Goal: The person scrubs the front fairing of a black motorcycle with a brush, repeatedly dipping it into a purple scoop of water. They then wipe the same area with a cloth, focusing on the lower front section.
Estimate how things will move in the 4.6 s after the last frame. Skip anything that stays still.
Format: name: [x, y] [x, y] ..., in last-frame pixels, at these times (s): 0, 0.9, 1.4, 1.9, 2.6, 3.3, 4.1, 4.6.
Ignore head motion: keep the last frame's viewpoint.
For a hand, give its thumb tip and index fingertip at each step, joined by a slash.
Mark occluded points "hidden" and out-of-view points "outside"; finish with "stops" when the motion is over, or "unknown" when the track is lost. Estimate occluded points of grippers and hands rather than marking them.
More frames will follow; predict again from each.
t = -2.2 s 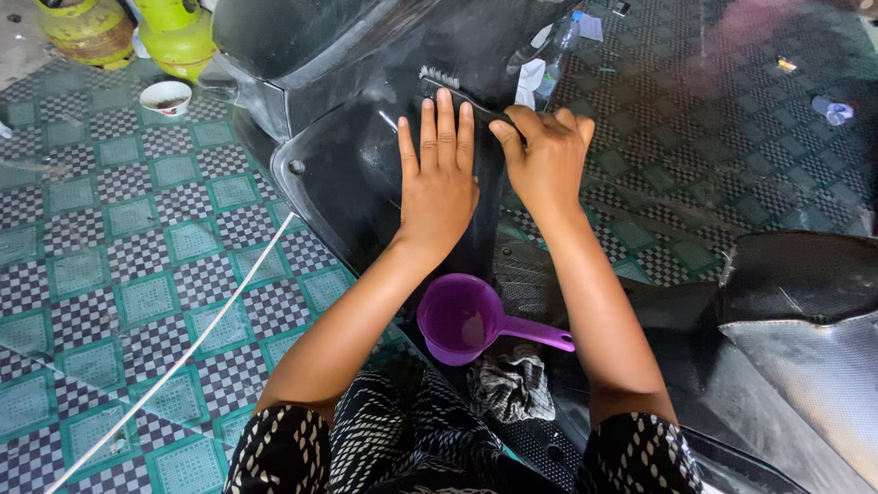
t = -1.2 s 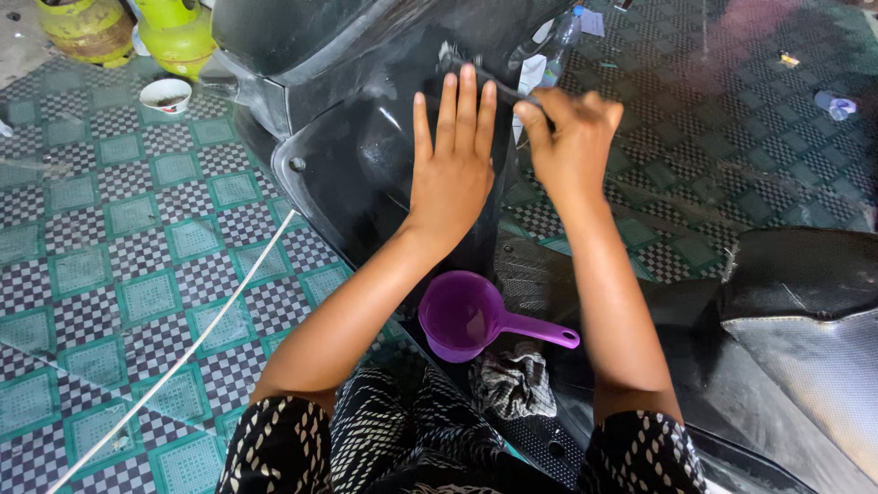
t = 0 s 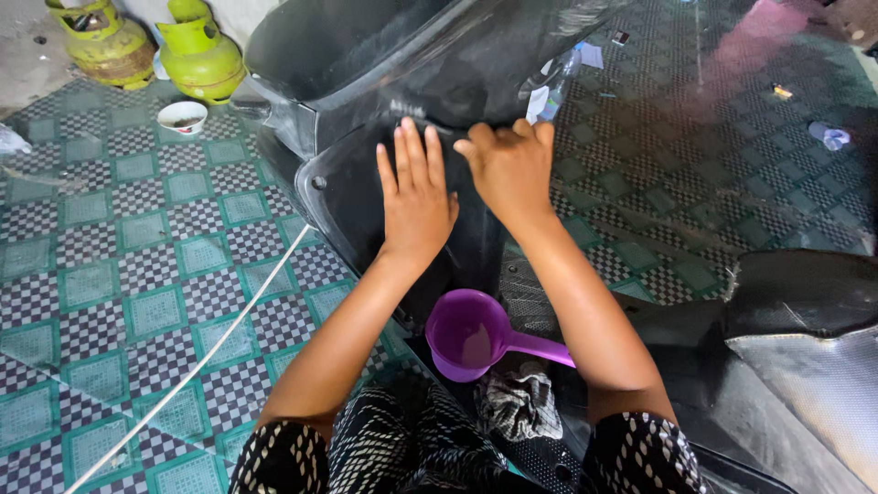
black scrub brush: [450, 132] [464, 89] [448, 98] [449, 96] [470, 87] [436, 132] [389, 137] [357, 136]
left hand: [455, 194]/[427, 127] [476, 170]/[442, 101] [462, 175]/[427, 107] [462, 172]/[424, 101] [475, 173]/[447, 97] [427, 166]/[416, 117] [371, 189]/[362, 155] [331, 164]/[327, 157]
right hand: [457, 144]/[480, 148] [484, 96]/[508, 86] [458, 101]/[488, 94] [461, 100]/[487, 90] [493, 94]/[520, 91] [441, 153]/[453, 173] [395, 140]/[393, 192] [372, 131]/[415, 85]

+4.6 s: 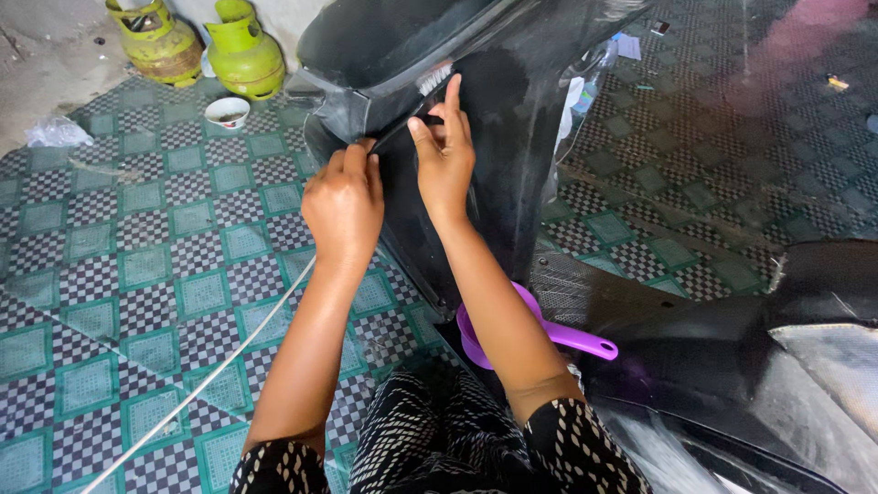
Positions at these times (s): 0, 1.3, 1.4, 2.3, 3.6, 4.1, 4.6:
black scrub brush: [397, 128] [377, 124] [370, 130] [396, 107] [379, 128] [382, 128] [381, 137]
left hand: [372, 156]/[367, 148] [347, 152]/[338, 147] [335, 157]/[332, 146] [368, 125]/[366, 113] [349, 147]/[340, 146] [359, 144]/[352, 138] [361, 156]/[348, 160]
right hand: [410, 123]/[455, 76] [403, 141]/[435, 92] [397, 147]/[428, 97] [413, 128]/[456, 78] [393, 151]/[434, 102] stops

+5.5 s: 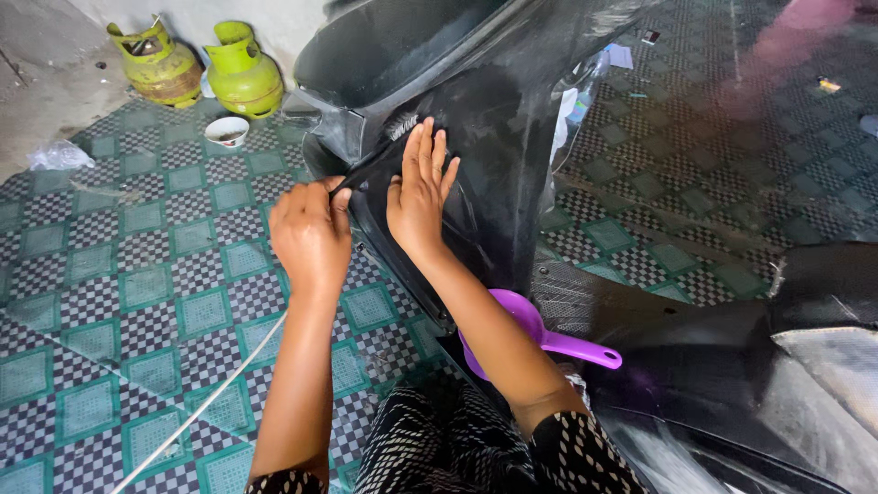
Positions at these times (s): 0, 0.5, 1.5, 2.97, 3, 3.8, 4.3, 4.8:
black scrub brush: [366, 169] [372, 162] [377, 168] [336, 196] [335, 196] [379, 165] [389, 167] [418, 169]
left hand: [346, 190]/[338, 185] [356, 186]/[347, 184] [366, 194]/[357, 190] [314, 223]/[303, 224] [315, 221]/[303, 222] [367, 189]/[353, 184] [398, 216]/[386, 190] [417, 210]/[407, 182]
right hand: [400, 182]/[421, 126] [394, 172]/[420, 126] [402, 172]/[422, 125] [365, 207]/[379, 157] [365, 206]/[380, 156] [408, 177]/[427, 128] [429, 178]/[427, 130] [436, 172]/[435, 125]

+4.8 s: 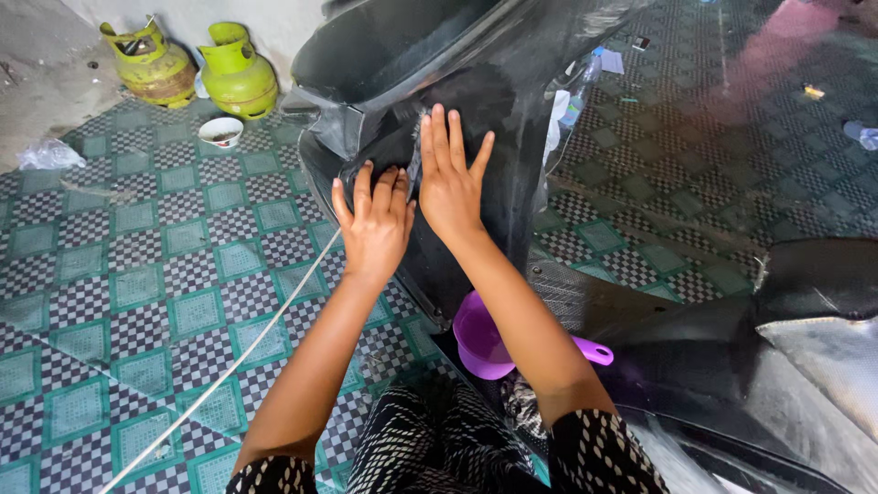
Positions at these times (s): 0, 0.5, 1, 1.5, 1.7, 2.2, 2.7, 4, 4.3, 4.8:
black scrub brush: [413, 162] [409, 151] [412, 155] [427, 182] [443, 190] [480, 204] [527, 238] [508, 300] [509, 300] [491, 308]
left hand: [411, 203]/[401, 175] [396, 192]/[400, 164] [401, 194]/[402, 167] [423, 204]/[417, 184] [434, 206]/[431, 180] [461, 204]/[473, 182] [493, 249]/[493, 226] [492, 319]/[500, 304] [496, 322]/[506, 306] [503, 364]/[522, 338]
right hand: [431, 165]/[430, 118] [424, 166]/[428, 115] [427, 174]/[427, 122] [428, 178]/[447, 146] [438, 177]/[443, 148] [482, 209]/[485, 165] [552, 238]/[544, 226] [509, 290]/[510, 288] [508, 295]/[507, 288] [524, 321]/[523, 316]

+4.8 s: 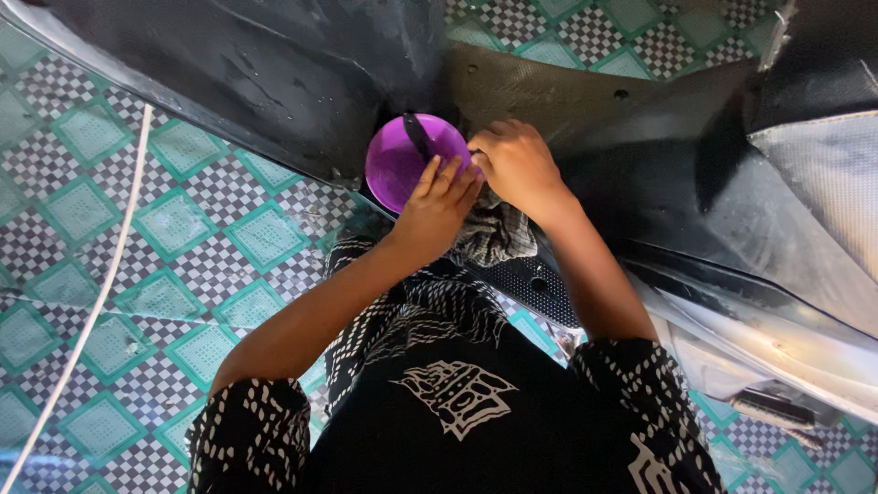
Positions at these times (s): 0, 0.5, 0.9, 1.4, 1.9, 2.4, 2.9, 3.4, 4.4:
gray checked cloth: [494, 231] [494, 231] [499, 252] [502, 253] [496, 247] [419, 170] [421, 184] [413, 169] [421, 155]
left hand: [460, 209]/[477, 176] [475, 247]/[486, 210] [489, 273]/[480, 206] [483, 235]/[482, 231] [480, 229]/[482, 204] [412, 168]/[413, 157] [414, 173]/[410, 152] [445, 193]/[394, 118] [427, 168]/[405, 90]
right hand: [474, 157]/[474, 151] [503, 209]/[496, 201] [511, 227]/[490, 194] [507, 228]/[509, 222] [518, 199]/[507, 181] [436, 127]/[423, 114] [435, 159]/[438, 158] [432, 132]/[420, 108] [447, 141]/[436, 110]

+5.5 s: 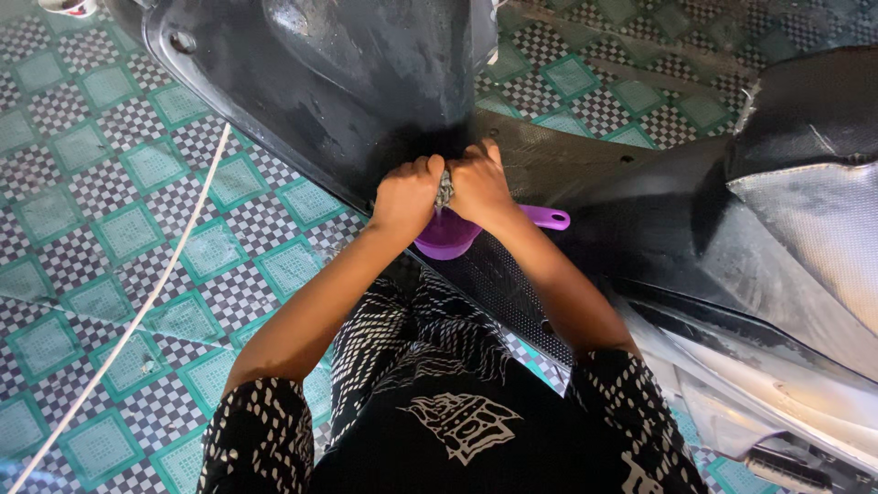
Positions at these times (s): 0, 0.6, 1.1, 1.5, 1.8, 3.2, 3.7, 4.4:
gray checked cloth: [444, 189] [438, 189] [439, 188] [378, 58] [375, 67] outside outside outside
left hand: [426, 179]/[430, 171] [430, 194]/[425, 172] [421, 176]/[425, 169] [370, 126]/[376, 63] [356, 131]/[353, 75] [365, 69]/[322, 2] outside outside
right hand: [450, 186]/[452, 179] [455, 191]/[442, 160] [457, 188]/[446, 170] [407, 98]/[400, 49] [379, 110]/[375, 69] [377, 36]/outside outside outside

